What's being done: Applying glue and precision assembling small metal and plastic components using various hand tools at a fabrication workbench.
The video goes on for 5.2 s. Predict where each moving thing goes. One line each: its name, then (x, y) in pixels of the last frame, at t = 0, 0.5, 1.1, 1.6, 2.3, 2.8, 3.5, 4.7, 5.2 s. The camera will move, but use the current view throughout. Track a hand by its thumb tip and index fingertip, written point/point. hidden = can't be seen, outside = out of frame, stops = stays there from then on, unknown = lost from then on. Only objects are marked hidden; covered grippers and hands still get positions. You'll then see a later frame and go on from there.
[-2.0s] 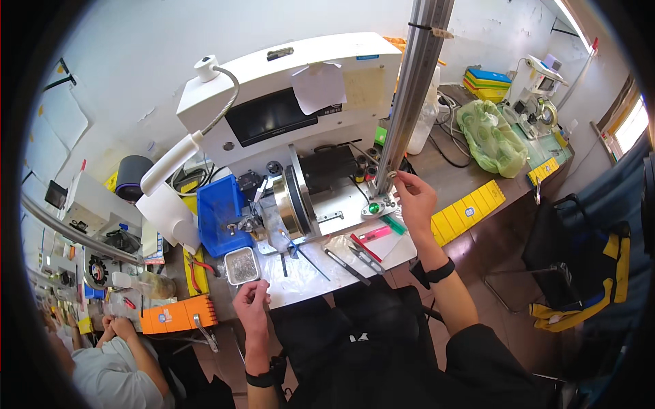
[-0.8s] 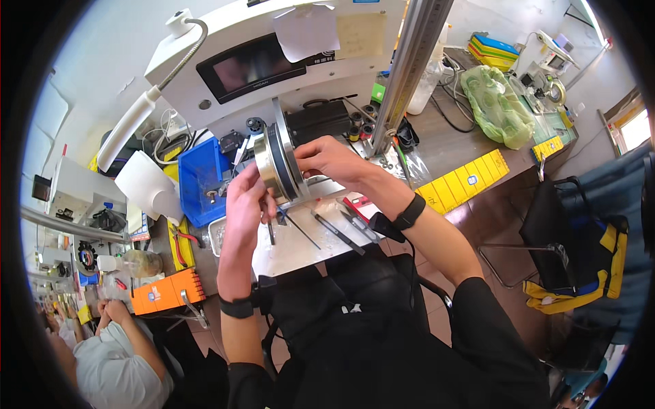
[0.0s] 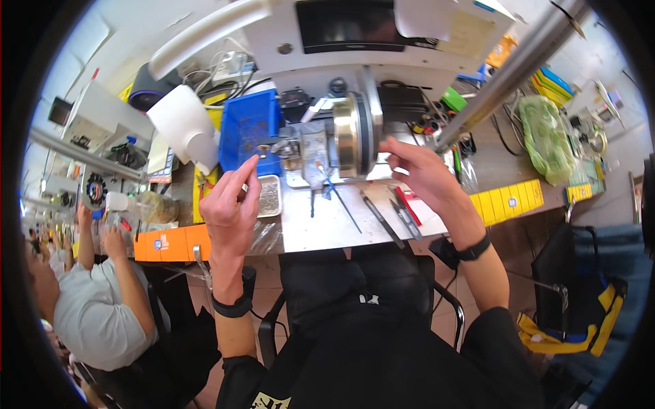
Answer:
left hand: (255, 174)/(256, 156) (240, 151)/(242, 134) (278, 166)/(282, 157) (297, 161)/(289, 162) (293, 160)/(284, 155) (267, 128)/(279, 125) (284, 128)/(284, 128) (290, 132)/(295, 121) (284, 136)/(285, 130)
right hand: (393, 138)/(377, 148) (401, 134)/(386, 138) (417, 174)/(404, 184) (306, 175)/(295, 181) (304, 152)/(302, 150) (304, 156)/(301, 153) (308, 160)/(301, 159) (303, 130)/(299, 129) (306, 145)/(302, 142)

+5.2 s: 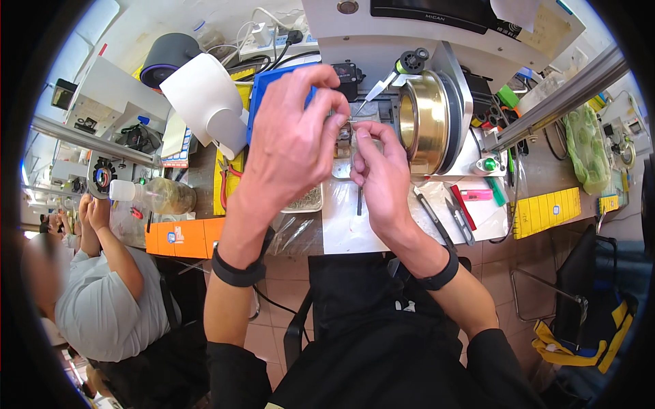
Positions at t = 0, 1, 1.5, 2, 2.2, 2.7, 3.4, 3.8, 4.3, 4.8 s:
left hand: (336, 116)/(339, 109) (435, 26)/(415, 38) (412, 47)/(408, 48) (358, 91)/(358, 76) (345, 113)/(358, 104) (343, 115)/(358, 103) (334, 140)/(358, 137) (341, 144)/(352, 141) (330, 140)/(358, 140) (336, 149)/(351, 141)
right hand: (360, 130)/(353, 126) (357, 123)/(351, 128) (358, 141)/(354, 145) (355, 107)/(350, 110) (354, 103)/(347, 103) (354, 107)/(348, 105) (381, 225)/(379, 219) (391, 233)/(387, 232) (396, 232)/(392, 222) (413, 223)/(396, 204)

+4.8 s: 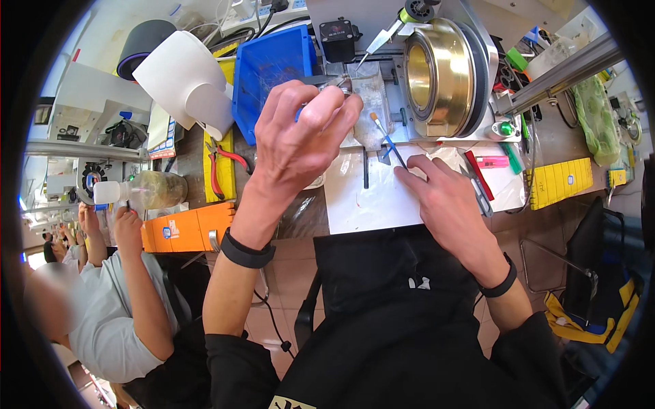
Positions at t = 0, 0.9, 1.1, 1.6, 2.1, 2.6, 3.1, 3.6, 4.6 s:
thin blue paintbrush: (394, 149) (387, 141) (386, 140) (420, 162) (419, 133) (424, 149) (397, 162) stops
left hand: (336, 113)/(353, 102) (340, 114)/(352, 102) (331, 106)/(359, 103) (334, 105)/(360, 105) (346, 108)/(349, 103) (344, 108)/(346, 106) (337, 105)/(359, 108) (345, 106)/(343, 107) (333, 110)/(338, 116)
right hand: (426, 193)/(407, 172) (399, 162)/(391, 138) (398, 161)/(390, 140) (426, 179)/(421, 163) (445, 164)/(431, 140) (447, 176)/(432, 154) (452, 188)/(434, 156) (507, 162)/(508, 133) (507, 172)/(513, 155)

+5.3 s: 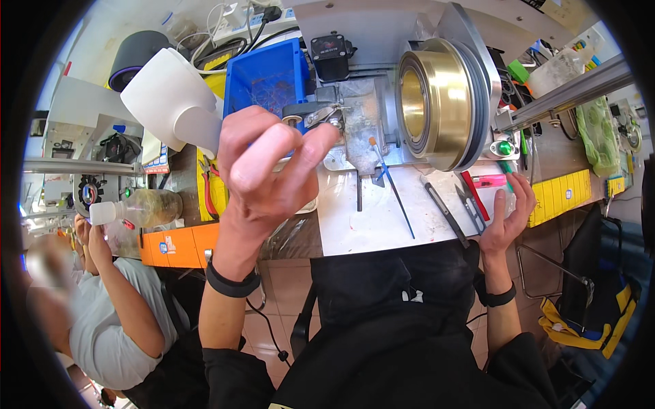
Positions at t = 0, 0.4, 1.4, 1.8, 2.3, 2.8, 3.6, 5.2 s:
left hand: (303, 128)/(325, 136) (289, 118)/(315, 110) (299, 109)/(303, 100) (298, 112)/(308, 91) (311, 124)/(331, 99) (299, 134)/(335, 99) (289, 146)/(326, 102) (299, 142)/(334, 98)

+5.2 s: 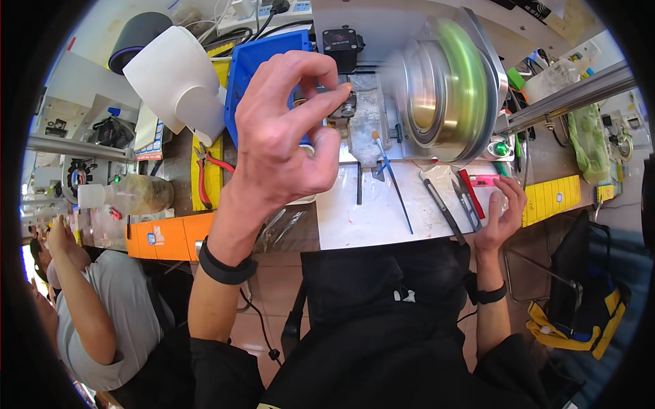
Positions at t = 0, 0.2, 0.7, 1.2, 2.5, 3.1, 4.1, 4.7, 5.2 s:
left hand: (308, 126)/(348, 85) (310, 126)/(349, 87) (305, 119)/(342, 89) (316, 130)/(341, 97) (327, 122)/(326, 108) (344, 122)/(339, 112) (341, 132)/(334, 126) (339, 113)/(360, 97) (324, 88)/(327, 79)
right hand: (497, 194)/(498, 180) (501, 199)/(499, 182) (502, 199)/(500, 183) (499, 199)/(498, 185) (353, 247)/(340, 236) (379, 137)/(349, 141) (368, 111)/(355, 121) (374, 119)/(363, 128) (445, 207)/(449, 198)

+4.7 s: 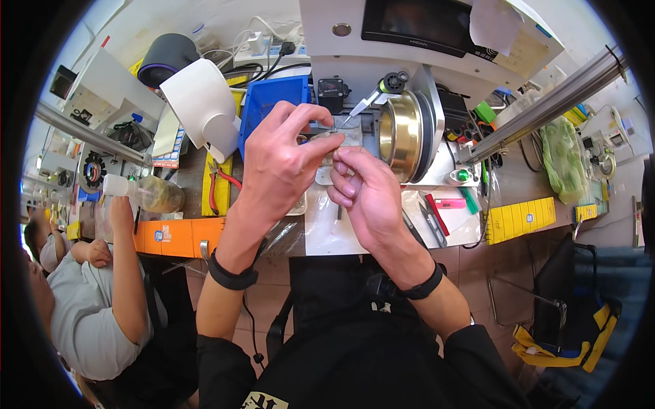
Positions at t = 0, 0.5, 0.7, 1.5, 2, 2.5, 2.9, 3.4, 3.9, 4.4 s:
gray metal thread snips: (432, 224) (432, 224) (427, 219) (340, 174) (347, 166) (349, 175) (410, 224) (421, 232) stops
left hand: (325, 145)/(338, 135) (315, 126)/(318, 121) (321, 121)/(320, 118) (327, 114)/(328, 113) (331, 115)/(330, 112) (321, 104)/(320, 101) (255, 102)/(258, 93) (273, 144)/(271, 133) (327, 153)/(321, 157) (331, 152)/(326, 158)
right hand: (349, 151)/(341, 157) (411, 223)/(415, 216) (429, 223)/(435, 221) (350, 183)/(355, 149) (348, 154)/(351, 137) (348, 171)/(348, 152) (408, 226)/(413, 210) (364, 224)/(363, 209) (352, 132)/(343, 133) (347, 129)/(339, 132)

